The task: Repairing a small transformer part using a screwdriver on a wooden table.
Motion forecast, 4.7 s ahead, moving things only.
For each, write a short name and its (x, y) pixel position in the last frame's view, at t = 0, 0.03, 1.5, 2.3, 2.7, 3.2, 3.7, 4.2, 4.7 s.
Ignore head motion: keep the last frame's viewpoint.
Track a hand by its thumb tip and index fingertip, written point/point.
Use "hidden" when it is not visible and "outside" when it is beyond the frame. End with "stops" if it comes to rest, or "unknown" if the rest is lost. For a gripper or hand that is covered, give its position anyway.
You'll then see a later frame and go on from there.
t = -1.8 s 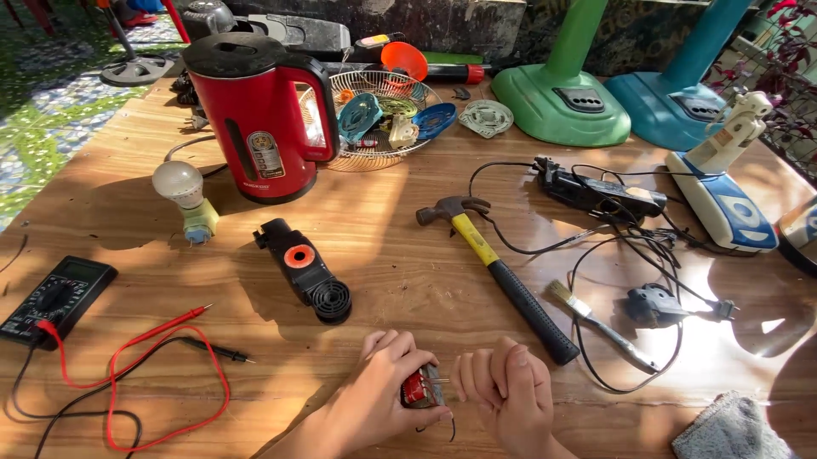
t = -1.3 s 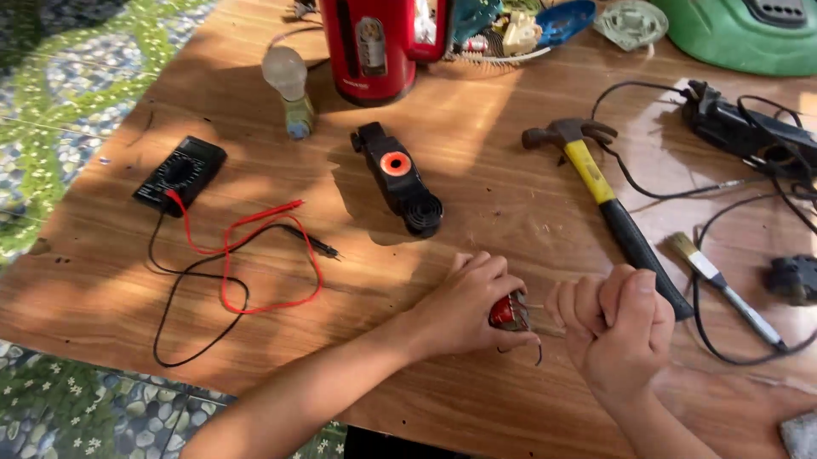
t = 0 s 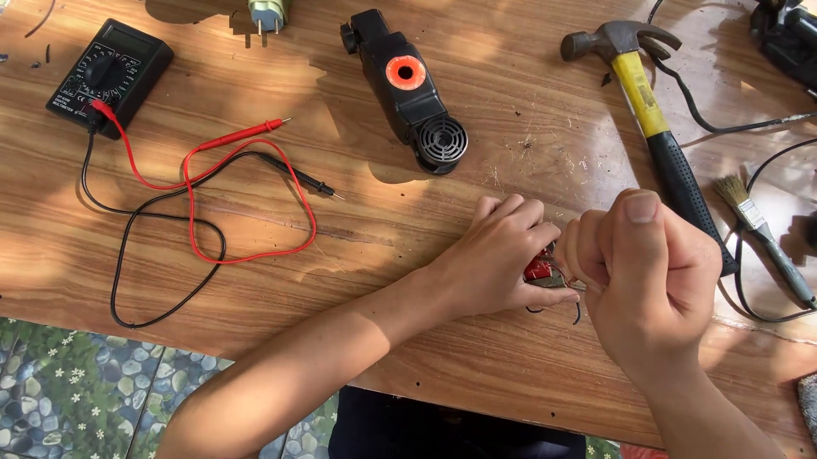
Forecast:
small transformer with red coil: (544, 269) (543, 269) (529, 259) (518, 250) (519, 250) (520, 250) (515, 250) (498, 250) (503, 251)
clear-handled tester screwdriver: hidden hidden (599, 231) (586, 251) (587, 243) (589, 247) (583, 248) (572, 251) (569, 252)
left hand: (574, 303)/(539, 259) (573, 303)/(538, 259) (553, 305)/(551, 210) (548, 291)/(529, 232) (549, 289)/(527, 233) (553, 287)/(528, 233) (556, 282)/(528, 232) (534, 281)/(510, 231) (542, 279)/(512, 230)
right hand: (639, 201)/(624, 274) (631, 200)/(619, 274) (676, 176)/(633, 214) (586, 256)/(595, 267) (582, 251)/(597, 252) (586, 252)/(605, 259) (573, 252)/(585, 254) (561, 260)/(590, 254) (557, 256)/(580, 257)

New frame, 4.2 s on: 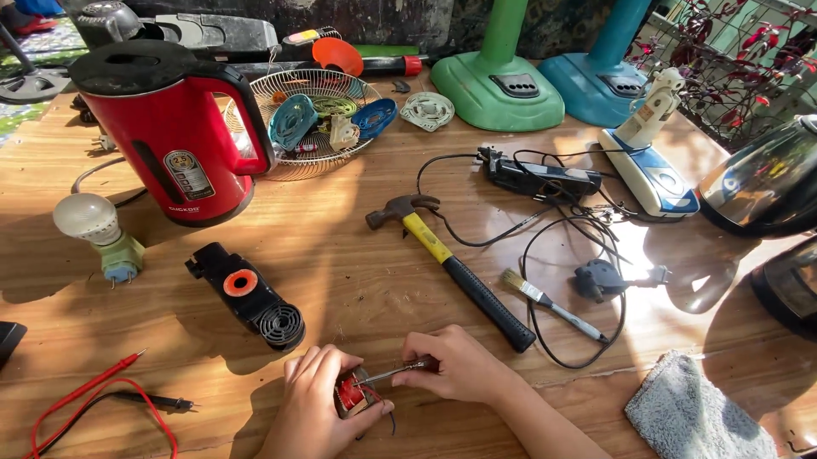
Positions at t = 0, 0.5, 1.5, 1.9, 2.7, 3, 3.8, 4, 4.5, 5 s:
small transformer with red coil: (354, 393) (353, 393) (354, 384) (363, 389) (364, 391) (358, 388) (344, 371) (337, 367) (331, 365) (347, 369)
clear-handled tester screwdriver: (400, 371) (398, 373) (399, 365) (393, 373) (423, 364) (416, 364) (400, 360) (397, 358) (393, 358) (401, 329)
left hand: (392, 408)/(359, 371) (391, 404)/(358, 370) (388, 400)/(360, 360) (392, 402)/(367, 361) (398, 417)/(377, 364) (394, 408)/(368, 362) (378, 383)/(348, 343) (372, 377)/(352, 340) (362, 365)/(342, 359) (381, 374)/(358, 357)
right hand: (393, 382)/(414, 368) (389, 380)/(409, 373) (397, 368)/(409, 365) (384, 376)/(398, 372) (416, 373)/(433, 361) (410, 374)/(427, 359) (396, 363)/(421, 364) (396, 360)/(415, 368) (391, 356)/(417, 371) (406, 333)/(422, 359)

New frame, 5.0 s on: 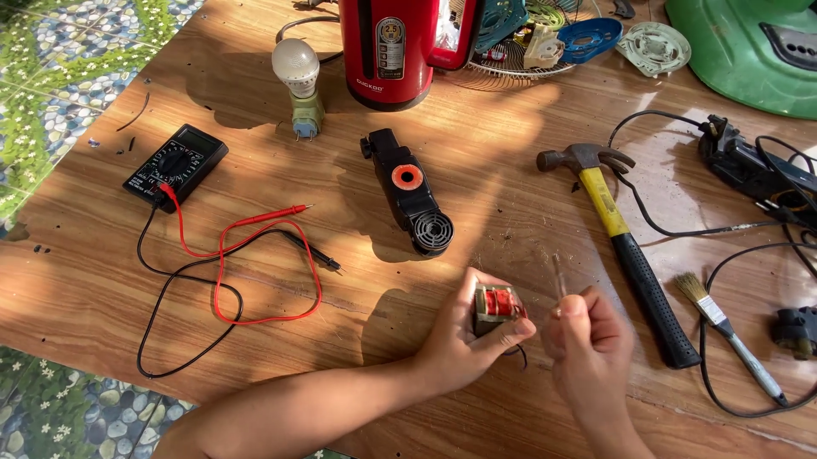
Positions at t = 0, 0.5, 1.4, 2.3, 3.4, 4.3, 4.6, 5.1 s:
small transformer with red coil: (495, 306) (491, 304) (494, 319) (489, 297) (507, 344) (508, 358) (509, 355) (509, 334)
clear-handled tester screwdriver: (563, 293) (564, 320) (555, 334) (576, 292) (544, 350) (559, 350) (543, 352) (531, 314)
left hand: (533, 328)/(508, 300) (527, 346)/(497, 291) (522, 364)/(504, 296) (526, 332)/(495, 284) (528, 393)/(517, 331) (528, 407)/(518, 335) (532, 406)/(521, 332) (541, 381)/(518, 312)
right hand: (570, 300)/(574, 333) (556, 320)/(579, 334) (545, 335)/(565, 341) (566, 299)/(566, 312) (530, 340)/(529, 335) (530, 349)/(536, 332) (537, 337)/(538, 337) (536, 315)/(538, 310)

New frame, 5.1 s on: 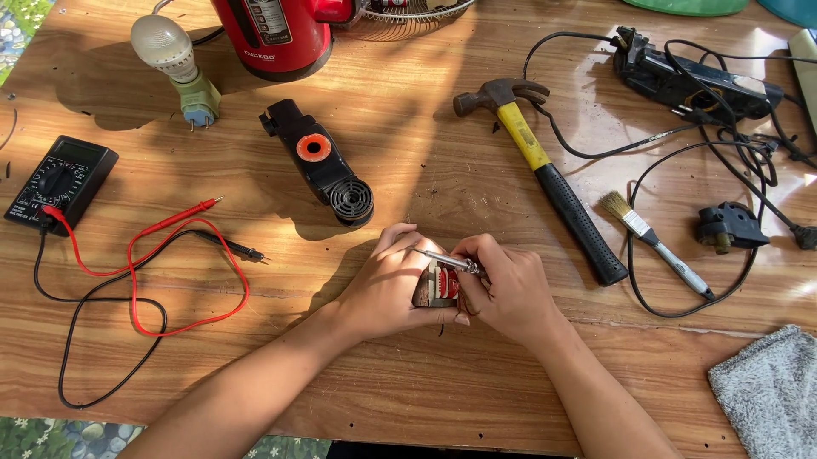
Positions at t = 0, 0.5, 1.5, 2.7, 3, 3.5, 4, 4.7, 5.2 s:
small transformer with red coil: (438, 286) (432, 280) (436, 283) (421, 283) (418, 289) (416, 284) (420, 272) (450, 283) (457, 277)
clear-handled tester screwdriver: (456, 261) (465, 278) (463, 330) (446, 320) (443, 326) (443, 322) (459, 281) (487, 245) (487, 238)
left hand: (472, 324)/(446, 263) (460, 310)/(436, 258) (460, 308)/(436, 256) (448, 316)/(417, 272) (439, 330)/(413, 276) (440, 322)/(421, 270) (435, 316)/(427, 241) (439, 310)/(439, 271) (436, 285)/(438, 262)
right hand: (461, 262)/(461, 257) (456, 287)/(448, 267) (467, 302)/(470, 308) (453, 310)/(462, 311) (441, 313)/(457, 316) (443, 313)/(452, 316) (454, 280)/(463, 298) (472, 260)/(487, 285) (477, 249)/(481, 279)

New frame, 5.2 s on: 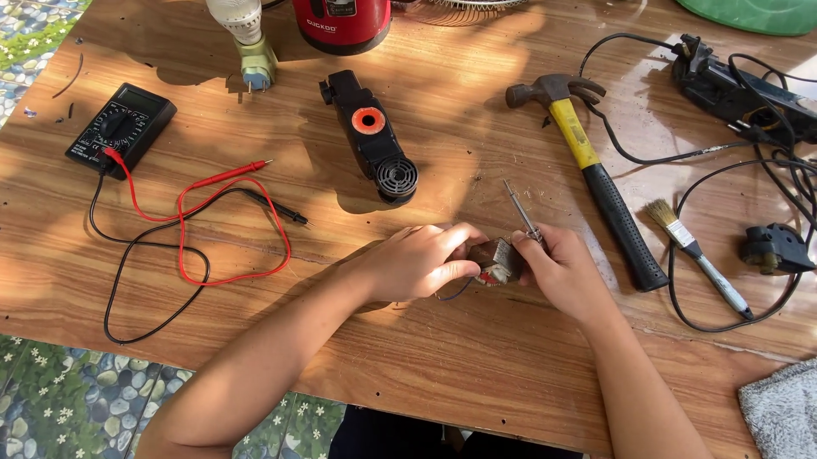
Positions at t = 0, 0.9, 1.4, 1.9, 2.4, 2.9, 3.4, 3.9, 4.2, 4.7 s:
clear-handled tester screwdriver: (531, 227) (502, 246) (550, 234) (558, 216) (584, 264) (572, 298) (565, 297) (521, 290) (519, 280) (549, 276)
left hand: (478, 266)/(479, 245) (479, 244)/(489, 223) (474, 257)/(492, 242) (490, 273)/(502, 245) (499, 294)/(499, 247) (499, 290)/(493, 247) (503, 288)/(486, 252) (506, 290)/(478, 254) (504, 293)/(481, 255) (509, 299)/(479, 263)
right hand: (519, 237)/(519, 267) (482, 278)/(492, 227) (557, 230)/(548, 222) (555, 218)/(567, 209) (579, 265)/(590, 268) (558, 300)/(583, 293) (560, 283)/(582, 311) (508, 302)/(566, 328) (522, 296)/(563, 322) (546, 275)/(577, 316)

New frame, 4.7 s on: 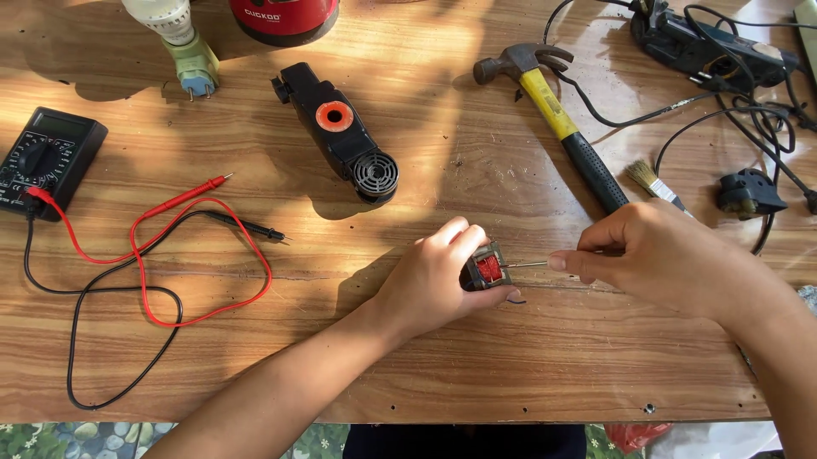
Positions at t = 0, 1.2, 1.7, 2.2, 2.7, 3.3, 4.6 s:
clear-handled tester screwdriver: (553, 263) (535, 253) (551, 258) (580, 261) (661, 214) hidden (554, 246)
left hand: (516, 293)/(477, 259) (514, 296)/(474, 262) (516, 296)/(483, 253) (505, 304)/(491, 247) (489, 303)/(498, 253) (492, 300)/(486, 253) (499, 302)/(476, 252)
right hand: (550, 262)/(586, 299) (533, 250)/(598, 273) (549, 258)/(593, 290) (588, 285)/(599, 257) (732, 164)/(672, 212) (663, 218)/(639, 279) (579, 196)/(564, 252)

